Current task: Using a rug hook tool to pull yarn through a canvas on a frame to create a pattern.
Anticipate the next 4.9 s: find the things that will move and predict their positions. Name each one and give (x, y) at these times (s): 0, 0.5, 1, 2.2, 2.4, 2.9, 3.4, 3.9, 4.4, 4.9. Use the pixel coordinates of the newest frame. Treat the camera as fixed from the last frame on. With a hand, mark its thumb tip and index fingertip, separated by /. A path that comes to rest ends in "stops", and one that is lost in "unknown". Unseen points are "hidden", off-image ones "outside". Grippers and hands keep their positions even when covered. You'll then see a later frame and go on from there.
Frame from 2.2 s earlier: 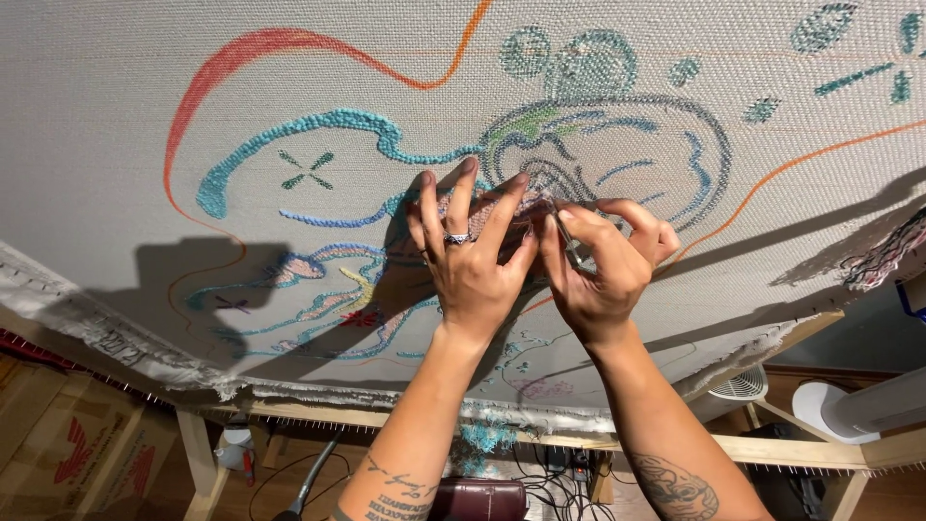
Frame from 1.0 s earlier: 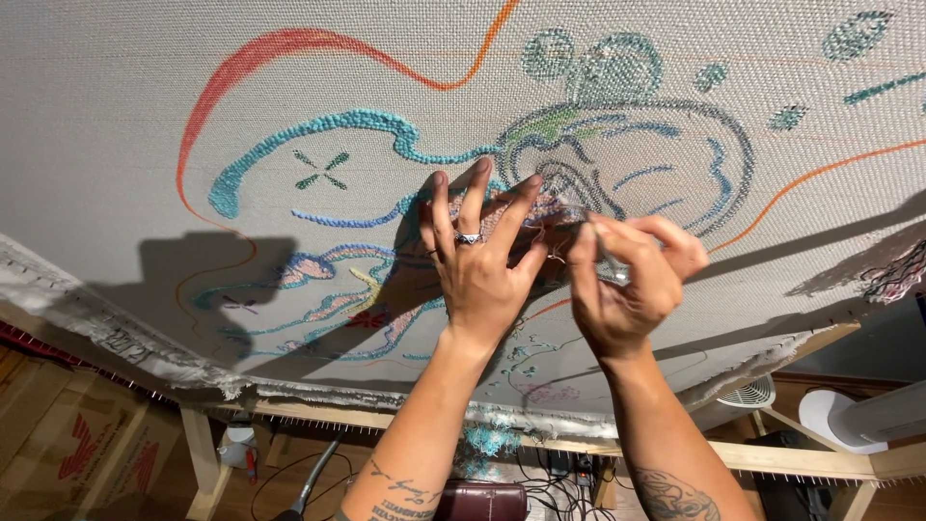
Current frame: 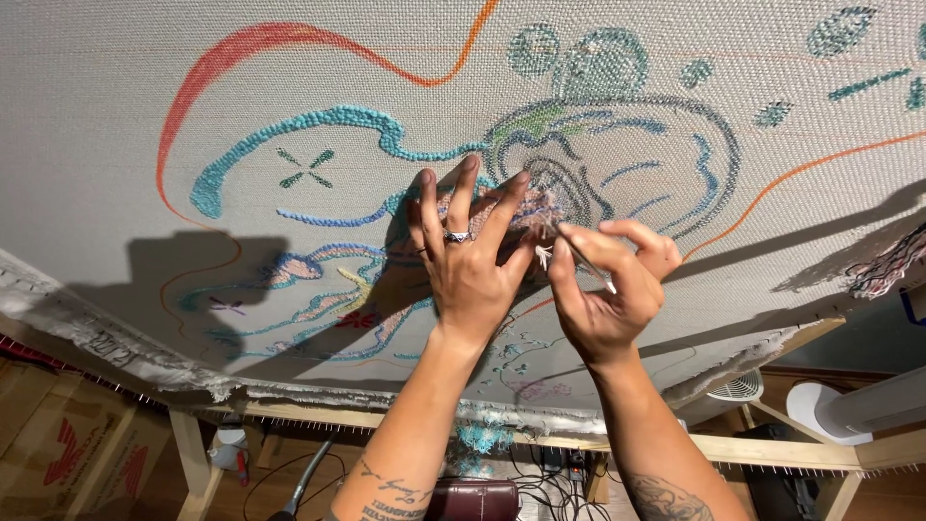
small metal tweezers: (587, 263) (582, 236) (583, 238) (582, 273) (587, 252) (571, 249) (587, 244) (634, 251) (604, 258) (584, 259)
small wisp of pale yarn: (543, 255) hidden hidden (541, 220) (548, 216) (537, 219) (539, 230) (567, 216) (522, 228) (534, 239)
left hand: (543, 229)/(531, 181) (534, 235)/(533, 180) (535, 236)/(531, 182) (533, 240)/(532, 183) (533, 237)/(532, 183) (535, 238)/(531, 185) (538, 230)/(532, 212) (562, 208)/(544, 202) (512, 232)/(506, 239) (525, 250)/(525, 235)
right hand: (559, 237)/(567, 240) (562, 209)/(566, 213) (560, 215)/(569, 218) (560, 242)/(562, 245) (560, 229)/(568, 232) (543, 219)/(550, 228) (559, 227)/(568, 226) (600, 232)/(615, 230) (573, 236)/(585, 238) (559, 237)/(562, 237)

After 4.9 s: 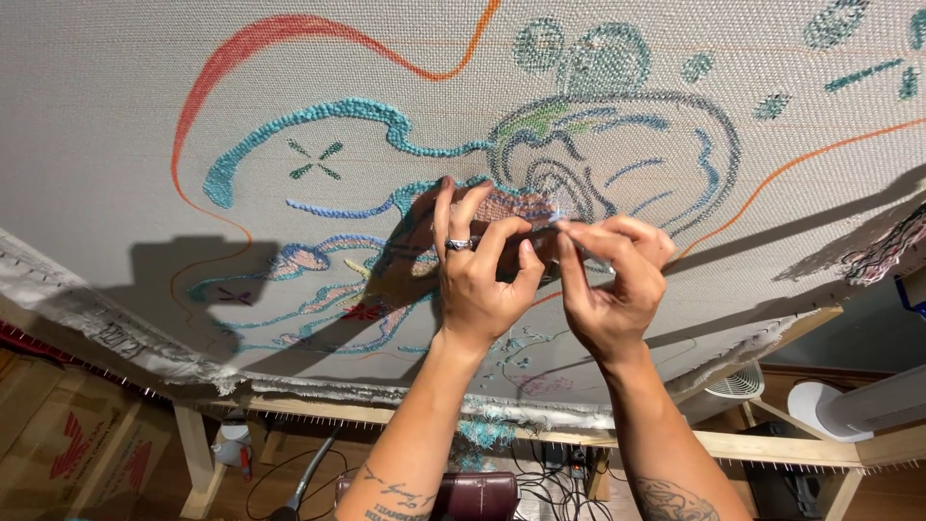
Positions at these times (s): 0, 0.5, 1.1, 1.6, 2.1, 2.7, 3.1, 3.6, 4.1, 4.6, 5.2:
small metal tweezers: (586, 250) (584, 244) (589, 255) (582, 261) (576, 241) (578, 244) (575, 275) (580, 245) (576, 243) (580, 260) (573, 278)
left hand: (528, 243)/(528, 228) (543, 235)/(527, 221) (542, 239)/(526, 216) (541, 240)/(526, 209) stops
right hand: (561, 230)/(564, 229) (560, 218)/(566, 218) (566, 234)/(574, 235) (558, 236)/(560, 235) (554, 218)/(563, 217) (559, 218)/(568, 218) (545, 249)/(549, 251) (559, 219)/(564, 219) (556, 218)/(565, 217) (558, 236)/(564, 236) (548, 253)/(554, 251)

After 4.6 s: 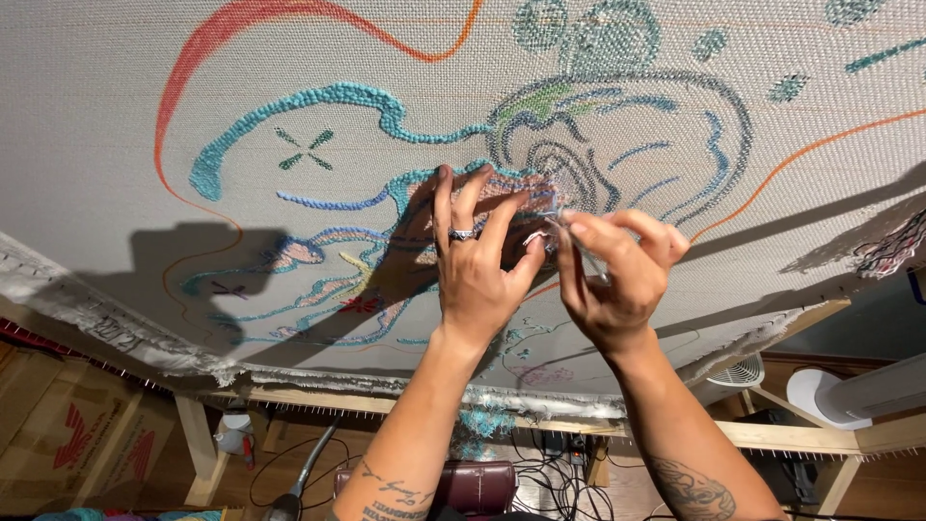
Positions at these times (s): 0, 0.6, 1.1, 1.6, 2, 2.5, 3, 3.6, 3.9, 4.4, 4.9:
small metal tweezers: (583, 252) (576, 271) (587, 245) (586, 241) (586, 246) (577, 273) (583, 239) (585, 242) (623, 240) (594, 243) (598, 254)
tuft of loose pink and white yarn: hidden hidden hidden hidden hidden hidden hidden hidden hidden (530, 213) (538, 254)
left hand: (542, 238)/(528, 197) (543, 241)/(528, 198) (544, 234)/(527, 197) (544, 235)/(527, 195) (543, 236)/(527, 197) (542, 242)/(528, 197) (543, 237)/(528, 200) (558, 235)/(554, 204) (576, 213)/(569, 199) (524, 207)/(524, 199) (538, 251)/(541, 228)
right hand: (561, 227)/(567, 227) (550, 245)/(556, 243) (560, 218)/(566, 216) (565, 213)/(572, 211) (561, 220)/(571, 217) (550, 246)/(555, 247) (559, 212)/(568, 212) (560, 232)/(567, 229) (592, 229)/(603, 228) (567, 223)/(575, 226) (567, 228)/(574, 231)

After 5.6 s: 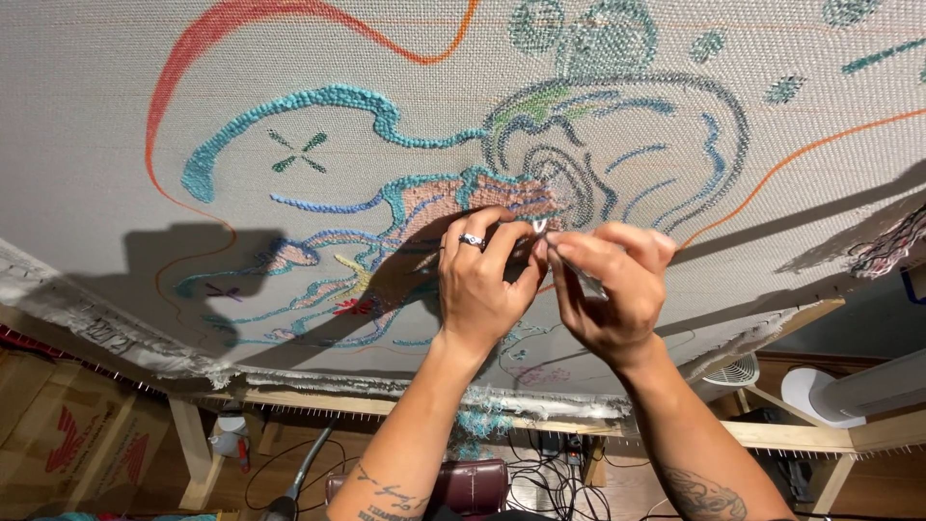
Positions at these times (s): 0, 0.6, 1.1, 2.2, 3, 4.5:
small metal tweezers: (579, 272) (584, 245) (586, 246) (577, 277) (584, 277) (575, 247)
left hand: (540, 245)/(529, 234) (549, 235)/(543, 193) (549, 235)/(545, 175) stops
right hand: (547, 247)/(553, 247) (562, 219)/(568, 219) (562, 223)/(572, 220) (551, 250)/(554, 250) (555, 247)/(561, 247) (552, 225)/(559, 215)

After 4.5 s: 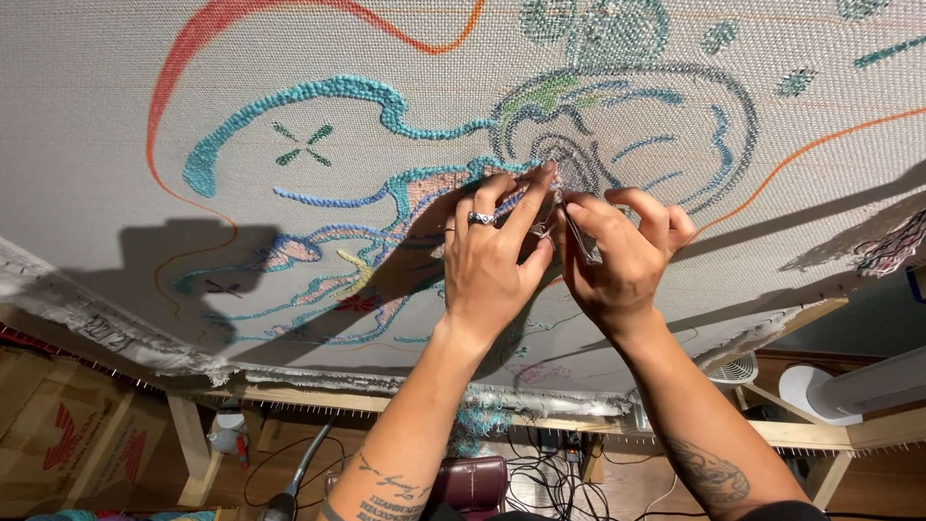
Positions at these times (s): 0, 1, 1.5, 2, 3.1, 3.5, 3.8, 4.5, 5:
small metal tweezers: (582, 237) (574, 269) (579, 241) (578, 234) (583, 246) (586, 243) (585, 262) (607, 251) (585, 244)
right hand: (559, 216)/(565, 205) (546, 241)/(549, 241) (555, 220)/(563, 215) (555, 212)/(562, 208) (563, 223)/(569, 223) (562, 223)/(567, 218) (559, 233)/(566, 231) (584, 221)/(593, 221) (564, 216)/(569, 220)

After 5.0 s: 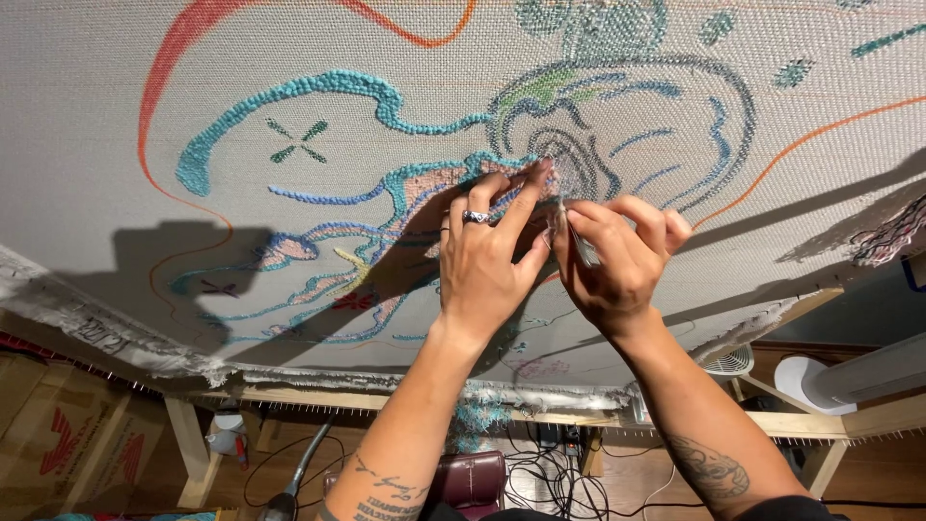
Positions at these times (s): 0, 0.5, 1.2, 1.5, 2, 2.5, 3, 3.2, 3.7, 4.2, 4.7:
small metal tweezers: (580, 240) (576, 232) (572, 236) (580, 264) (581, 239) (583, 240) (585, 261) (584, 243) (583, 247) (581, 267) (645, 237)
left hand: (545, 238)/(544, 172) (545, 238)/(545, 171) (546, 239)/(546, 170) (544, 241)/(545, 171) (545, 240)/(545, 172) (546, 242)/(545, 174) (542, 251)/(545, 175) (547, 242)/(547, 175) (545, 243)/(546, 174) (545, 247)/(549, 175) (547, 257)/(548, 254)
right hand: (559, 212)/(564, 216) (555, 212)/(564, 204) (552, 218)/(561, 210) (555, 236)/(558, 236) (559, 213)/(566, 211) (559, 218)/(567, 212) (558, 234)/(564, 234) (561, 220)/(569, 214) (559, 226)/(567, 219) (555, 241)/(557, 242) (610, 246)/(618, 233)

